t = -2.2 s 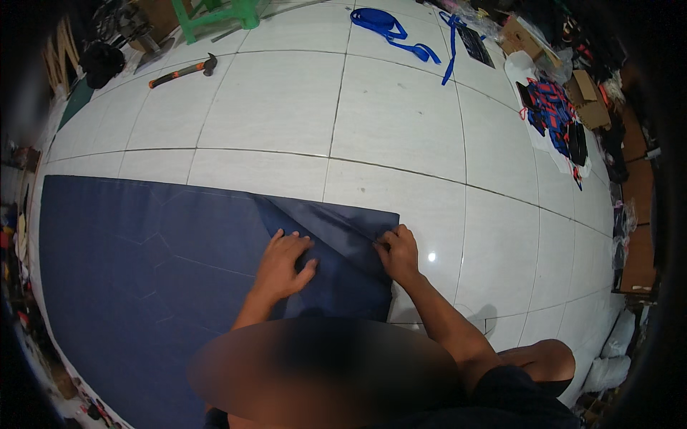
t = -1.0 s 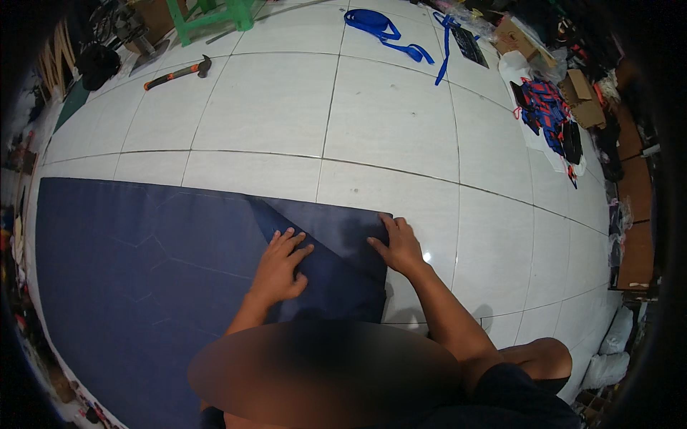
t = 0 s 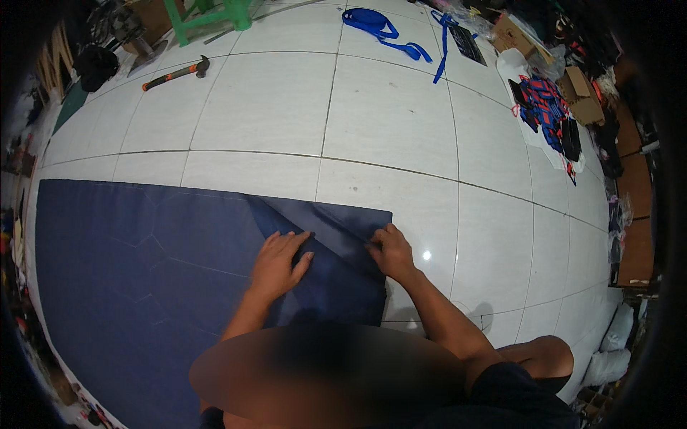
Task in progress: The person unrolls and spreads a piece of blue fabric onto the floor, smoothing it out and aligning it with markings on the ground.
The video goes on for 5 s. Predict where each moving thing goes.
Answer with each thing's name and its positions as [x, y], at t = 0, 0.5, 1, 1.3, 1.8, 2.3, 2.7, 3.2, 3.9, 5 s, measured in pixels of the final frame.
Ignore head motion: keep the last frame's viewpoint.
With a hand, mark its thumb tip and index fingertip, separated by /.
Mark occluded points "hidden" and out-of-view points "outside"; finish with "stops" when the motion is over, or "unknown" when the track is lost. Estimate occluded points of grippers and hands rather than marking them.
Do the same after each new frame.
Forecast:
dark blue fabric: [189, 275] [189, 274] [187, 275] [190, 274] [189, 274] [176, 297] [180, 296] [175, 297] [188, 280] [191, 276]
left hand: [307, 262]/[309, 237] [300, 275]/[307, 250] [297, 255]/[305, 230] [299, 271]/[307, 246] [303, 265]/[309, 243] [310, 249]/[311, 225] [306, 268]/[315, 248] [302, 259]/[314, 234] [299, 257]/[308, 240] [313, 260]/[313, 242]
right hand: [366, 249]/[374, 239] [370, 243]/[379, 229] [352, 264]/[359, 258] [373, 248]/[378, 233] [355, 258]/[361, 247] [368, 266]/[375, 255] [379, 243]/[385, 223] [358, 267]/[365, 256] [359, 257]/[363, 248] [364, 255]/[370, 245]

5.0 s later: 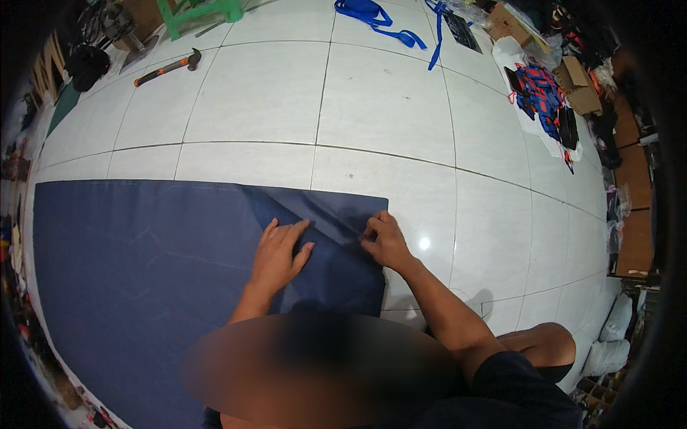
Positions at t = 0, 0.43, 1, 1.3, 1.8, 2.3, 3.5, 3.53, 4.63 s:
left hand: [309, 249]/[309, 231] [305, 260]/[305, 252] [299, 249]/[308, 226] [309, 252]/[306, 233] [300, 260]/[309, 238] [303, 244]/[310, 220] [298, 255]/[308, 241] stops
right hand: [361, 242]/[367, 233] [372, 231]/[378, 218] [354, 245]/[361, 230] [370, 235]/[372, 223] [366, 229]/[374, 225] [351, 262]/[356, 257] [370, 232]/[375, 213] [370, 232]/[375, 214] [372, 228]/[378, 222]

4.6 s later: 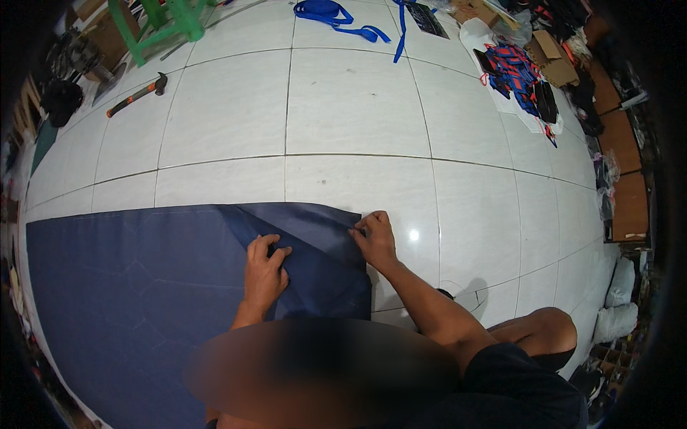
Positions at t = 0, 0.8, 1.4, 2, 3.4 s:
left hand: [278, 267]/[288, 250] [288, 260]/[290, 245] [310, 226]/[301, 215] [265, 243]/[241, 229] [293, 219]/[296, 212]
right hand: [353, 231]/[359, 224] [336, 233]/[334, 236] [353, 209]/[346, 221] [347, 223]/[350, 219] [370, 178]/[364, 196]

